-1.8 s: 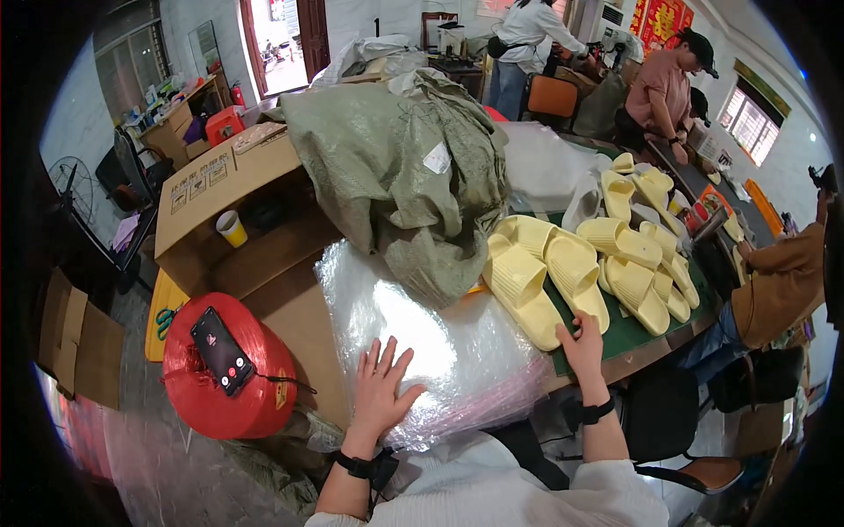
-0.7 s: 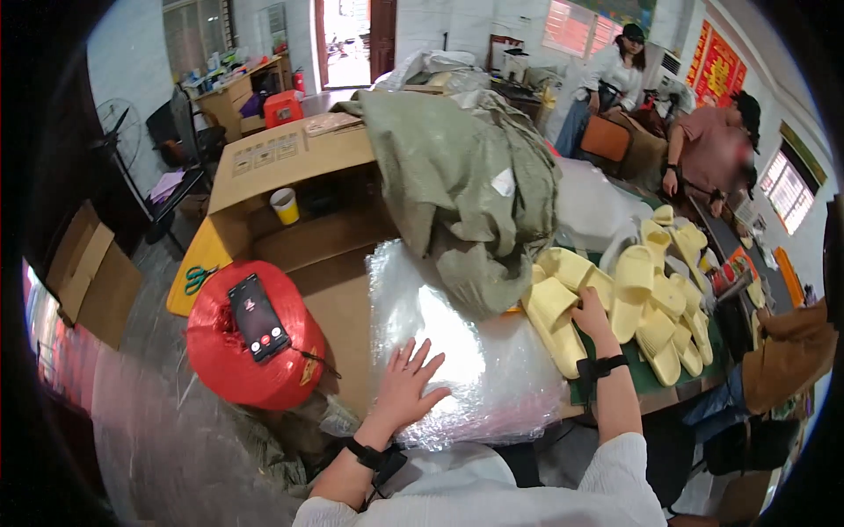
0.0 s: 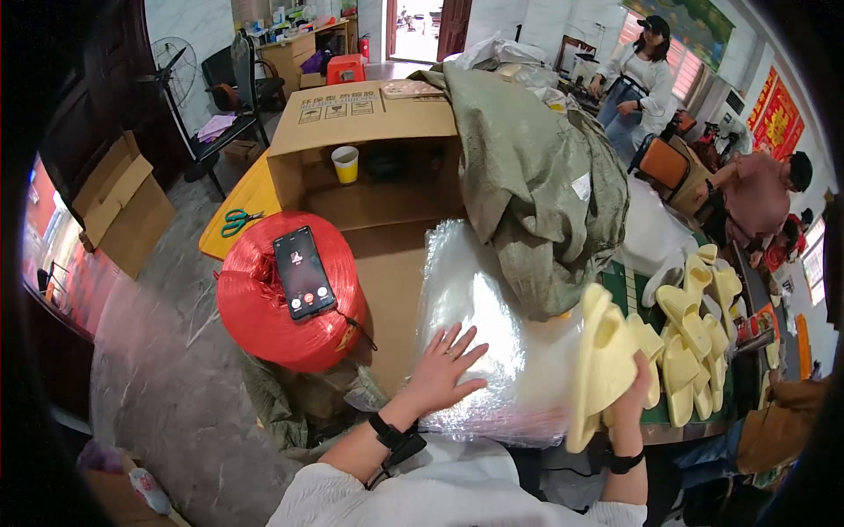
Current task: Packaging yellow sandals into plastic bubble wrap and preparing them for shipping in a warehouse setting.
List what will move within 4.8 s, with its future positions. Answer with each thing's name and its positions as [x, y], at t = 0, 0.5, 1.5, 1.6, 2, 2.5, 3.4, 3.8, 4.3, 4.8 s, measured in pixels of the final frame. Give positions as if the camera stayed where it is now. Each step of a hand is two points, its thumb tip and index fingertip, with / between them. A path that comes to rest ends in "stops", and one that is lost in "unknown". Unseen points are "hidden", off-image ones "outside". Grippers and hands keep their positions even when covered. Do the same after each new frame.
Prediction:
yellow slide sandal: [597, 366] [491, 378] [532, 345] [525, 355] [535, 350] [595, 392] [584, 401] [583, 402] [582, 405] [555, 426]
yellow slide sandal: [625, 353] [538, 338] [582, 326] [574, 332] [579, 332] [632, 358] [631, 371] [629, 371] [627, 373] [603, 380]
left hand: [484, 382]/[485, 345] [488, 376]/[487, 343] [484, 383]/[488, 347] [483, 384]/[487, 348] [484, 384]/[487, 347] [483, 385]/[486, 348] [503, 407]/[511, 367] [502, 410]/[515, 368] [505, 385]/[514, 364] [504, 374]/[511, 359]
right hand: [614, 356]/[617, 341] [516, 373]/[523, 358] [561, 340]/[569, 339] [548, 349]/[560, 344] [556, 345]/[567, 350] [608, 398]/[611, 386] [599, 409]/[602, 397] [596, 409]/[602, 399] [596, 413]/[602, 400] [573, 425]/[581, 404]

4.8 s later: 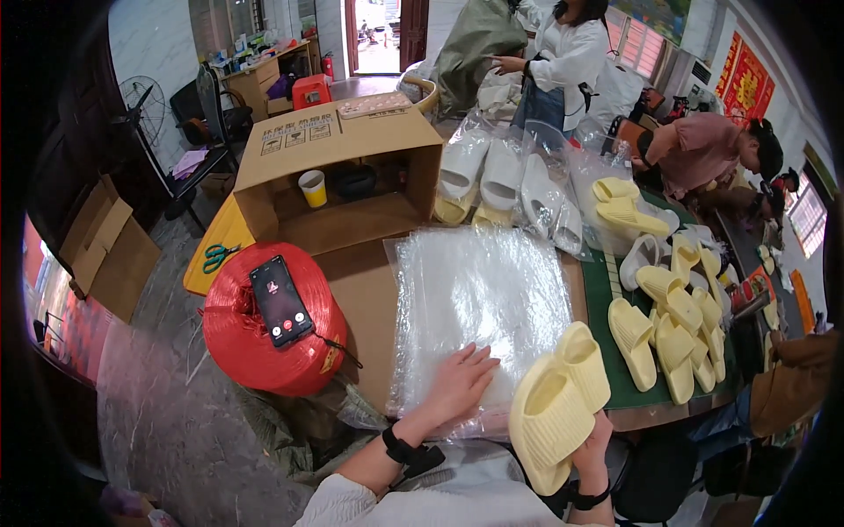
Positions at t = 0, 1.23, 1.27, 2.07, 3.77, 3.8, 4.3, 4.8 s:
yellow slide sandal: [547, 422] [512, 441] [512, 438] [512, 442] [460, 318] stops
yellow slide sandal: [584, 372] [556, 396] [556, 393] [557, 398] [513, 317] stops
left hand: [490, 376]/[496, 360] [504, 384]/[510, 353] [506, 384]/[507, 350] [501, 385]/[508, 363] [465, 378]/[458, 337] [464, 378]/[455, 338] [440, 369]/[413, 330] [428, 375]/[404, 331]
right hand: [565, 418]/[571, 396] [538, 428]/[546, 422] [537, 427]/[545, 423] [538, 431]/[547, 429] [568, 404]/[565, 396] [577, 385]/[577, 377] [526, 387]/[535, 366] [562, 380]/[570, 352]

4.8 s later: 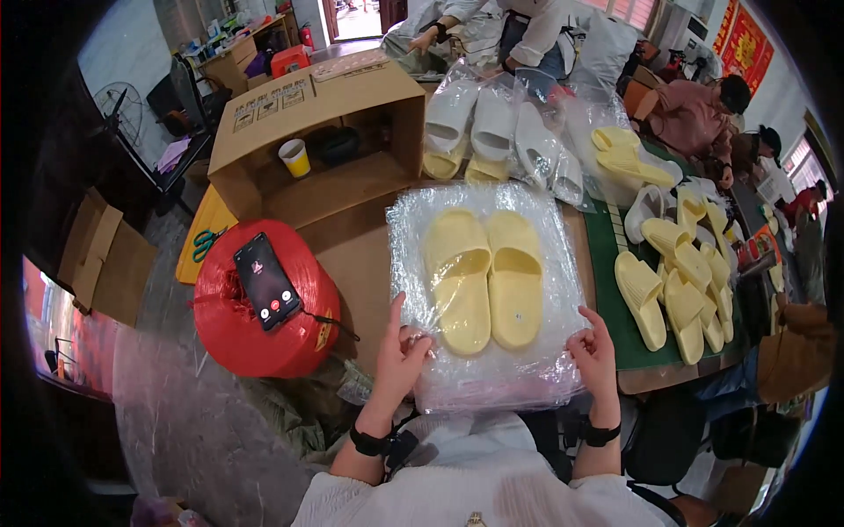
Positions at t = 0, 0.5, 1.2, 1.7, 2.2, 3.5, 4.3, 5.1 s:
clear plastic bag: [485, 296] [487, 296] [486, 293] [489, 282] stops
left hand: [429, 342]/[401, 297] [401, 378]/[433, 360] [421, 369]/[422, 367] [441, 330]/[436, 340] [442, 332]/[435, 344] [498, 350]/[493, 315] [479, 348]/[454, 309] [491, 359]/[458, 310]
right hand: [570, 341]/[578, 311] [579, 360]/[578, 332] [570, 346]/[567, 349] [571, 314]/[576, 325] [567, 321]/[583, 306] [490, 344]/[502, 305] [495, 345]/[508, 308] [492, 321]/[537, 277]

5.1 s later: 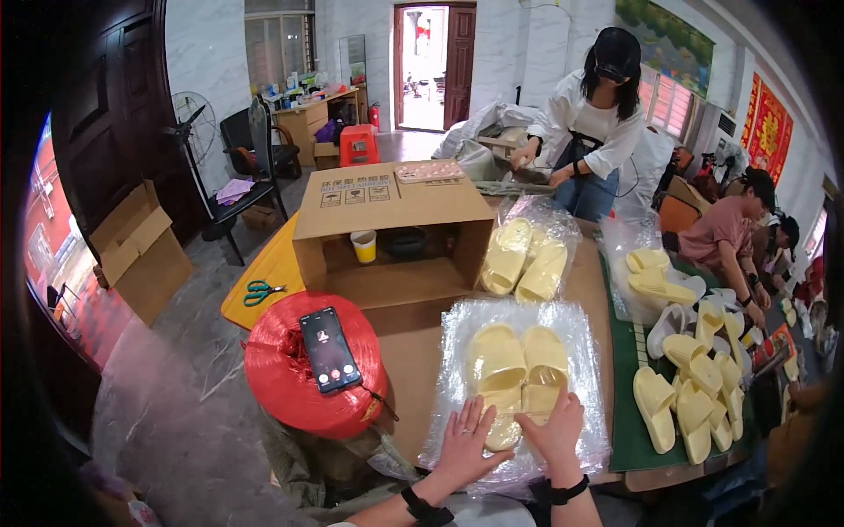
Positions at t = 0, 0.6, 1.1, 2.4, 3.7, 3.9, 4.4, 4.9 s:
yellow slide sandal: [497, 382] [497, 382] [499, 382] [663, 460] [580, 442] [532, 434] [556, 447] outside
yellow slide sandal: [545, 377] [547, 368] [546, 371] [690, 478] [635, 413] [597, 390] [621, 404] [435, 513]
clear plastic bag: [521, 385] [524, 383] [522, 384] [682, 472] [601, 435] [563, 415] [579, 434] outside
left hand: [513, 452]/[491, 407] [513, 454]/[491, 406] [510, 450]/[480, 400] [511, 434]/[475, 395] [534, 516]/[545, 475] [536, 490]/[534, 464] [523, 495]/[531, 460] [374, 523]/[397, 480]
right hand: [519, 420]/[565, 386] [512, 391]/[541, 380] [520, 381]/[533, 377] [638, 460]/[637, 453] [588, 459]/[600, 444] [563, 449]/[583, 426] [593, 469]/[586, 446] [477, 497]/[480, 454]

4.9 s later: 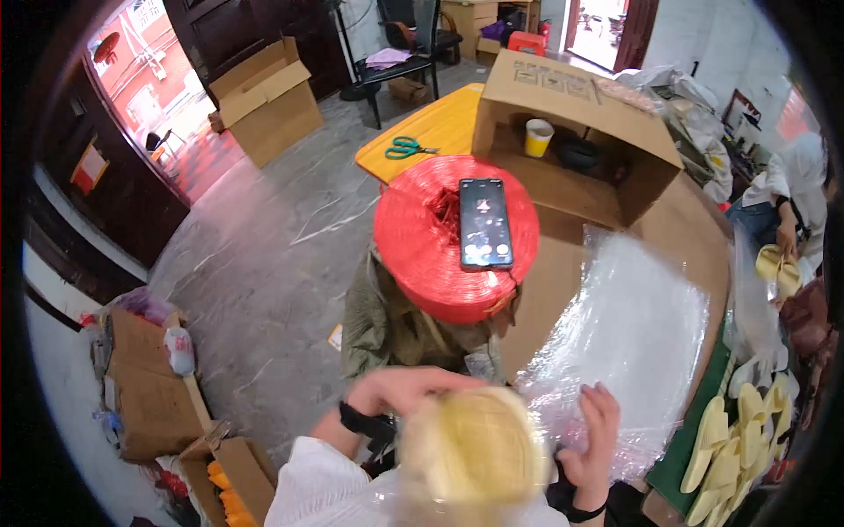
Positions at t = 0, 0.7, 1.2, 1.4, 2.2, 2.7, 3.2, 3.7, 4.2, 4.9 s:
yellow slide sandal: [472, 455] [427, 331] hidden hidden hidden hidden hidden hidden hidden hidden
yellow slide sandal: [517, 441] [446, 338] hidden hidden hidden hidden hidden hidden hidden hidden
yellow slide sandal: [705, 441] [705, 441] [705, 441] [705, 441] [705, 441] [701, 434] [705, 420] [690, 424] [689, 457] [677, 424]
yellow slide sandal: [741, 463] [741, 463] [741, 463] [741, 463] [741, 463] [741, 463] [741, 463] [725, 403] [729, 459] [746, 374]
clear plastic bag: [477, 455] [432, 334] hidden hidden hidden hidden hidden hidden hidden hidden
left hand: [445, 428]/[485, 389] [422, 317]/[432, 313] [446, 350]/[421, 336] [431, 398]/[433, 380] [510, 435]/[525, 420] [568, 408]/[591, 374] [583, 410]/[605, 378] [584, 412]/[607, 379] [580, 411]/[599, 378] [573, 414]/[598, 383]
right hand: [554, 442]/[580, 398] [609, 414]/[643, 391] [603, 411]/[634, 388] [606, 406]/[636, 382] [587, 404]/[624, 383] [702, 456]/[716, 454] [721, 419]/[723, 418] [718, 418]/[728, 416] [708, 449]/[710, 439] [691, 422]/[700, 404]

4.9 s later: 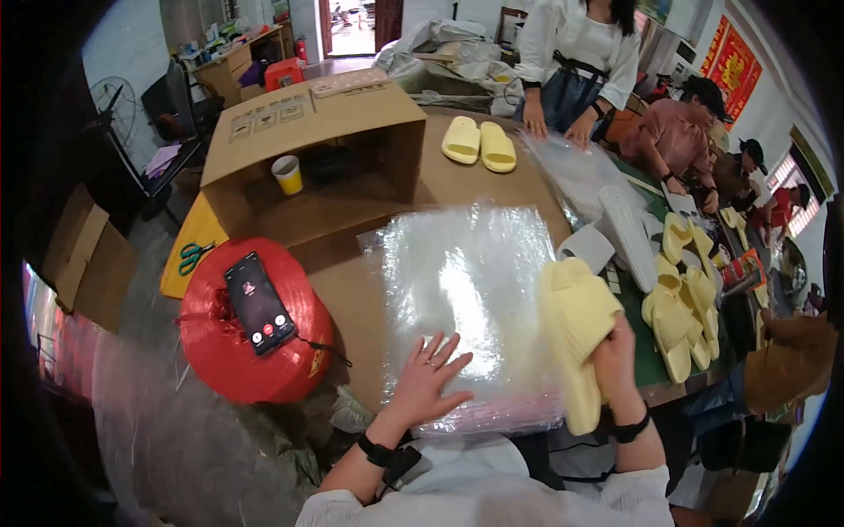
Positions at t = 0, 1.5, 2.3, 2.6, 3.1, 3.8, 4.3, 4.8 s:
yellow slide sandal: [576, 343] [600, 360] [536, 425] [519, 428] [489, 377] [465, 315] stops
yellow slide sandal: [593, 303] [634, 324] [577, 369] [557, 385] [542, 350] [515, 307] stops
left hand: [470, 395]/[471, 356] [461, 386]/[461, 354] [476, 354]/[480, 336] [474, 355]/[480, 330] [521, 408]/[539, 379] [476, 400]/[476, 352] [440, 379]/[454, 345] [420, 372]/[442, 347]
right hand: [593, 327]/[590, 307] [615, 366]/[618, 353] [570, 409]/[581, 386] [539, 426]/[541, 409] [517, 381]/[522, 374] [509, 400]/[510, 371] [568, 357]/[568, 345] [563, 364]/[568, 343]

